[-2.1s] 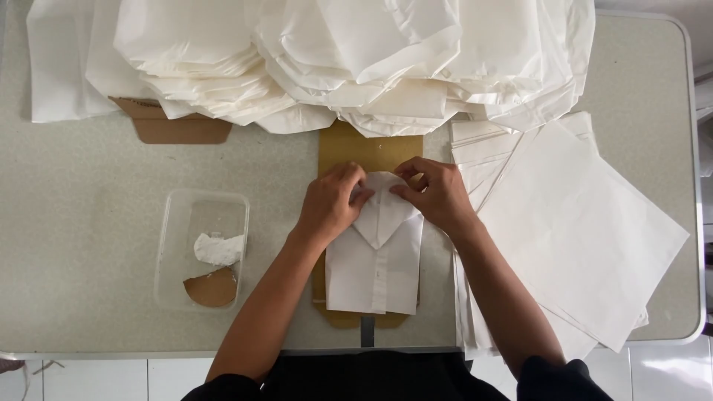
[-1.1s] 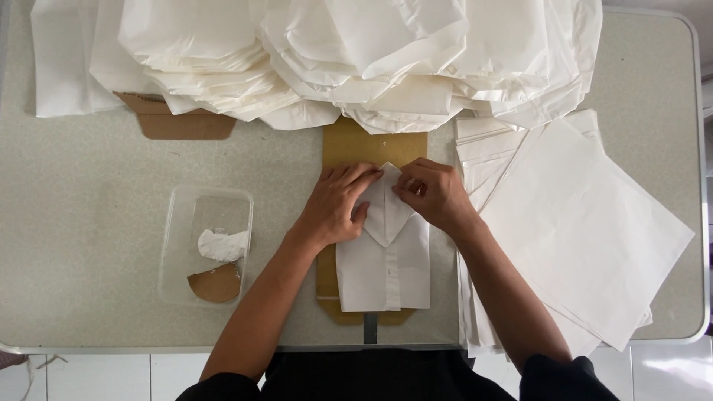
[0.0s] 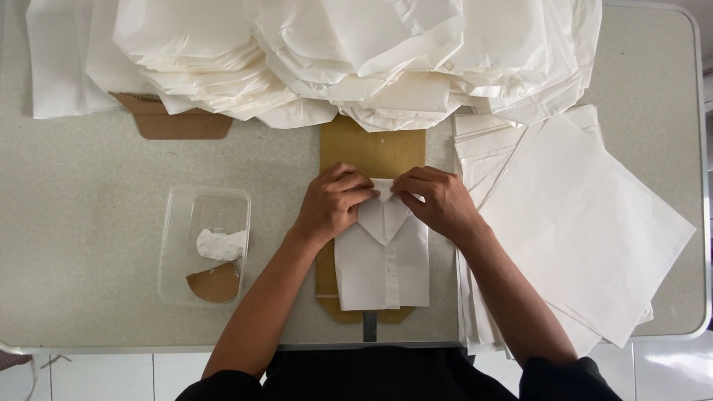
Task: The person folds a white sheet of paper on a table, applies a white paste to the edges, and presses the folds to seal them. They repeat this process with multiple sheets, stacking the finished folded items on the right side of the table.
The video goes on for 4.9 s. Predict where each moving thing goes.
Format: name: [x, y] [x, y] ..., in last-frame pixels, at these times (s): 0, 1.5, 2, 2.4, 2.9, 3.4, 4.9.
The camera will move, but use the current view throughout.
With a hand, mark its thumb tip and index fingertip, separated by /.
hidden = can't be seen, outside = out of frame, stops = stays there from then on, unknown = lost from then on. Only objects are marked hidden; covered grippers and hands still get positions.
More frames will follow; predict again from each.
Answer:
left hand: [366, 187]/[371, 198] [359, 189]/[368, 193] [372, 190]/[374, 198] [363, 202]/[378, 194] [357, 207]/[377, 191] [350, 217]/[382, 201] [374, 212]/[364, 216]
right hand: [400, 190]/[395, 192] [401, 192]/[388, 193] [395, 195]/[387, 191] [398, 188]/[397, 177] [399, 191]/[393, 187] [393, 242]/[385, 220] [401, 209]/[396, 201]

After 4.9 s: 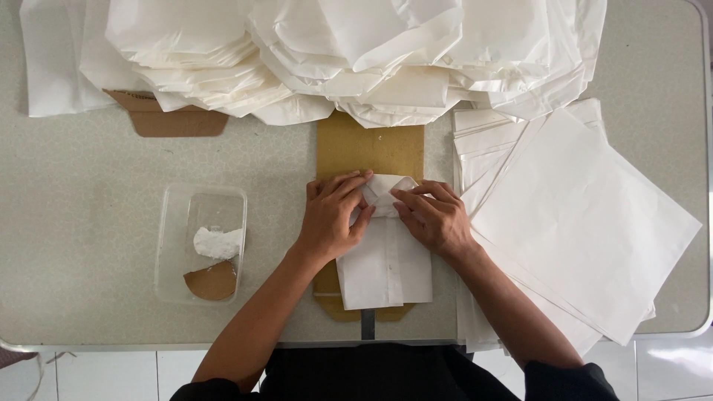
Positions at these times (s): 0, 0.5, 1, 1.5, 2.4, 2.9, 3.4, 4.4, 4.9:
white folded paper bag: [384, 243] [385, 243] [386, 244] [385, 243] [389, 239] [394, 238] [395, 241] [400, 245] [401, 251]
left hand: [374, 206]/[363, 211] [370, 206]/[369, 199] [354, 218]/[381, 198] [347, 221]/[376, 186] [372, 202]/[356, 189] [356, 195]/[342, 198] [372, 187]/[366, 163] [375, 181]/[368, 188] [384, 195]/[375, 204]
right hand: [401, 203]/[395, 195] [399, 203]/[390, 203] [392, 207]/[391, 198] [392, 207]/[390, 190] [396, 177]/[398, 174] [399, 174]/[400, 174] [398, 170]/[403, 172] [394, 170]/[395, 179] [393, 187]/[399, 188]

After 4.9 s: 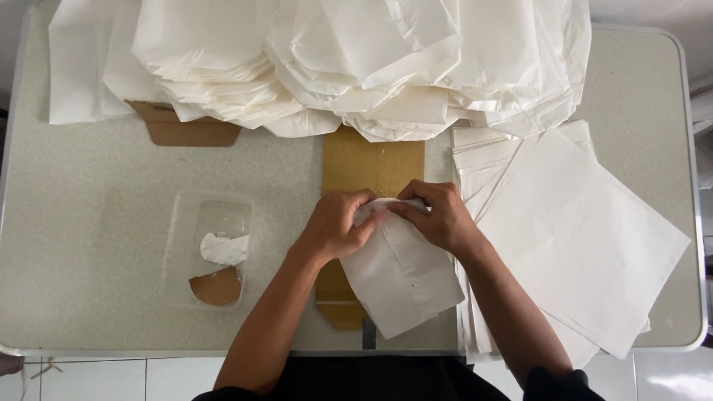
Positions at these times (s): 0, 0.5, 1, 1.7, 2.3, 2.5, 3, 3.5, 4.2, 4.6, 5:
white folded paper bag: [401, 265] [397, 273] [384, 208] [375, 192] [374, 222] [376, 232] [399, 238] [397, 244] [397, 257] [363, 214] [361, 215]
left hand: [385, 211]/[377, 220] [383, 206]/[372, 224] [317, 167]/[329, 188] [293, 164]/[310, 169] [291, 158]/[326, 154] [289, 174]/[329, 160] [322, 186]/[345, 176] [324, 195]/[352, 181] [341, 193]/[364, 187] [281, 156]/[314, 164] [292, 160]/[339, 161]
right hand: [394, 204]/[399, 205] [397, 197]/[398, 204] [426, 183]/[433, 162] [434, 206]/[433, 209] [406, 271]/[376, 242] [401, 268]/[375, 240] [399, 249]/[385, 232] [426, 241]/[423, 233] [392, 264]/[399, 264] [404, 264]/[406, 255] [388, 224]/[400, 173]

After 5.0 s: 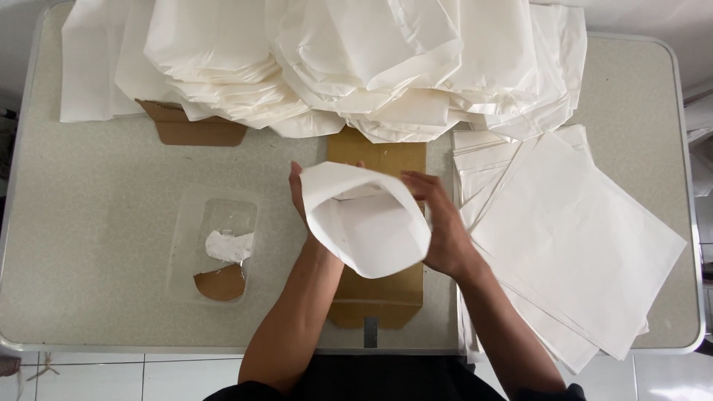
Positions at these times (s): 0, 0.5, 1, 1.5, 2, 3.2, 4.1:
white folded paper bag: [365, 218] [430, 96] [400, 40] [386, 54] stops
white paper sheet: [580, 244] [580, 244] [580, 244] [580, 244] [593, 238] [442, 225] [392, 258]
left hand: [299, 165]/[344, 166] [361, 179]/[350, 175] [377, 185]/[371, 174] [444, 220]/[448, 226] [480, 252]/[487, 219] [325, 236]/[310, 209] [343, 246]/[332, 213]
right hand: [392, 226]/[404, 177] [413, 184]/[435, 162] [442, 79]/[463, 56] [452, 179]/[464, 192] [489, 231]/[513, 213] [394, 223]/[407, 190] [318, 240]/[317, 239]

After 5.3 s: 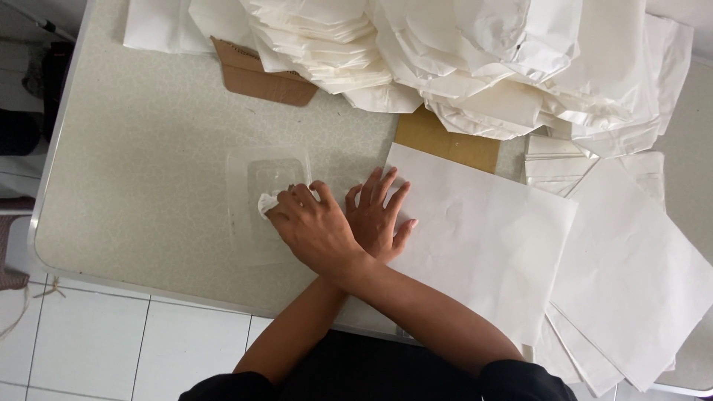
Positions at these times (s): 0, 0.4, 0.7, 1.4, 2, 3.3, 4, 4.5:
white paper sheet: [468, 243] [471, 242] [463, 239] [455, 240] [452, 238] [429, 232] stops
clear plastic paste container: [269, 203] [275, 205] [289, 201] stops
left hand: [413, 221]/[408, 186] [414, 221]/[409, 186] [397, 225]/[391, 187] [453, 229]/[460, 194] [450, 227]/[462, 198] [428, 209]/[432, 177] [439, 228]/[443, 188] [445, 260]/[455, 209]
right hand: [288, 211]/[285, 217] [281, 225]/[276, 221] [405, 211]/[402, 207] [514, 189]/[530, 182] [541, 213]/[556, 186] [456, 202]/[452, 174] stops

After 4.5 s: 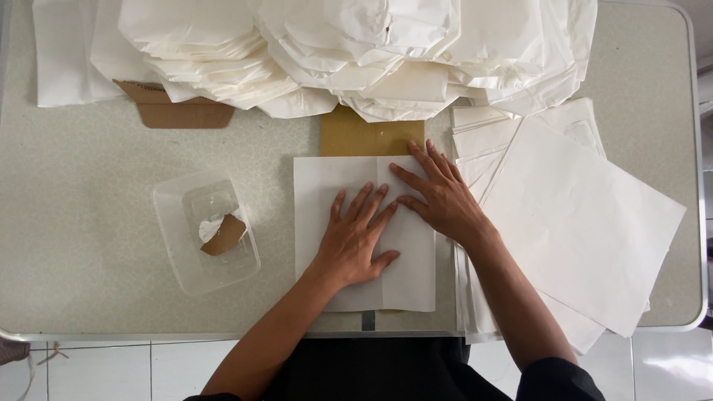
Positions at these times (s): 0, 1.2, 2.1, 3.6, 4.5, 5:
small rounded cardboard spreader: [225, 235] [225, 235] [211, 254] [390, 183] [385, 183] [414, 159]
left hand: [397, 256]/[397, 204] [397, 225]/[395, 198] [393, 235]/[396, 195] [392, 233]/[384, 222] [391, 233]/[379, 233] [391, 230]/[380, 232]
right hand: [396, 199]/[389, 171] [408, 206]/[415, 178] [226, 249]/[226, 255] [405, 183]/[388, 182] [397, 184]/[375, 179] [411, 172]/[394, 161]

